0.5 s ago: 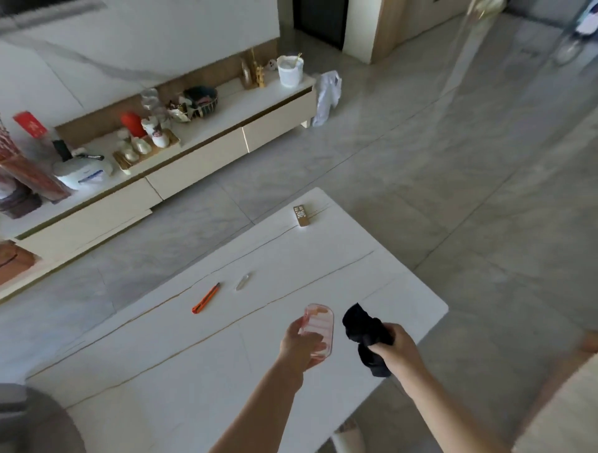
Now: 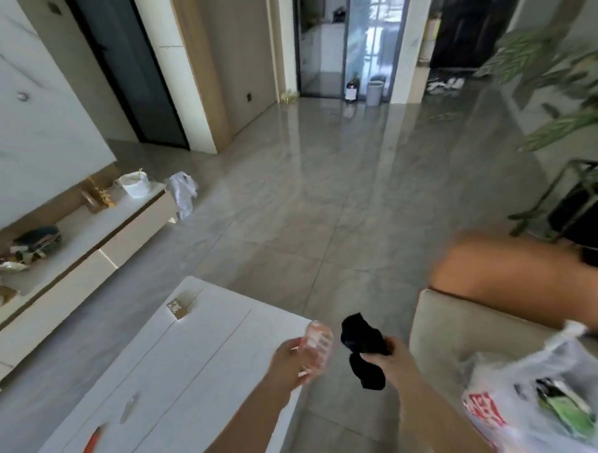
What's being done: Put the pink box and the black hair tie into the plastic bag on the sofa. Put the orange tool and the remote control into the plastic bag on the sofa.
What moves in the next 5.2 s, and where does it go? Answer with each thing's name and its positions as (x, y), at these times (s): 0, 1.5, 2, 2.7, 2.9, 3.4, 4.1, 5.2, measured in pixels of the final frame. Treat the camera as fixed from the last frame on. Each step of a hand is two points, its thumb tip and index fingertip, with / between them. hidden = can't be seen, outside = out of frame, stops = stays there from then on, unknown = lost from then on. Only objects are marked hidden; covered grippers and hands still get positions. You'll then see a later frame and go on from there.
pink translucent box: (316, 348) (555, 352) (575, 363) (576, 364) (576, 364) hidden hidden hidden
black fabric hair tie: (363, 349) (585, 379) (568, 399) (576, 411) (576, 411) (576, 411) hidden hidden
left hand: (310, 354)/(314, 348) (564, 362)/(561, 360) (546, 346)/(556, 347) (530, 341)/(549, 342) (554, 354)/(553, 347) (465, 351)/(453, 345) (222, 383)/(224, 390) (101, 427)/(94, 417)
right hand: (362, 358)/(368, 352) outside outside outside outside (497, 352)/(489, 336) (244, 352)/(246, 348) (155, 399)/(145, 369)

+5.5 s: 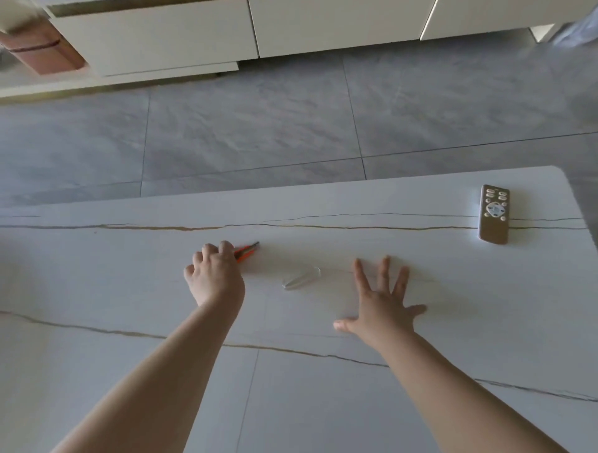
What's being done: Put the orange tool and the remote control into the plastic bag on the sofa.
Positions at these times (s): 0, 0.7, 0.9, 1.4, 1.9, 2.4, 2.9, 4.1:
orange utility knife: (230, 260) (326, 260) (384, 262) (430, 270) (409, 272) hidden hidden hidden
gold remote control: (494, 214) (494, 214) (494, 214) (489, 213) (483, 280) outside hidden hidden
small clear plastic tube: (302, 278) (357, 272) (374, 270) (380, 271) (385, 272) hidden hidden hidden
left hand: (222, 267)/(227, 248) (327, 263)/(316, 260) (363, 275)/(361, 255) (406, 293)/(396, 247) (402, 277)/(386, 262) outside unknown
right hand: (332, 320)/(358, 256) (331, 319)/(359, 256) (391, 291)/(419, 255) (464, 228)/(512, 208) (484, 303)/(496, 285) outside unknown

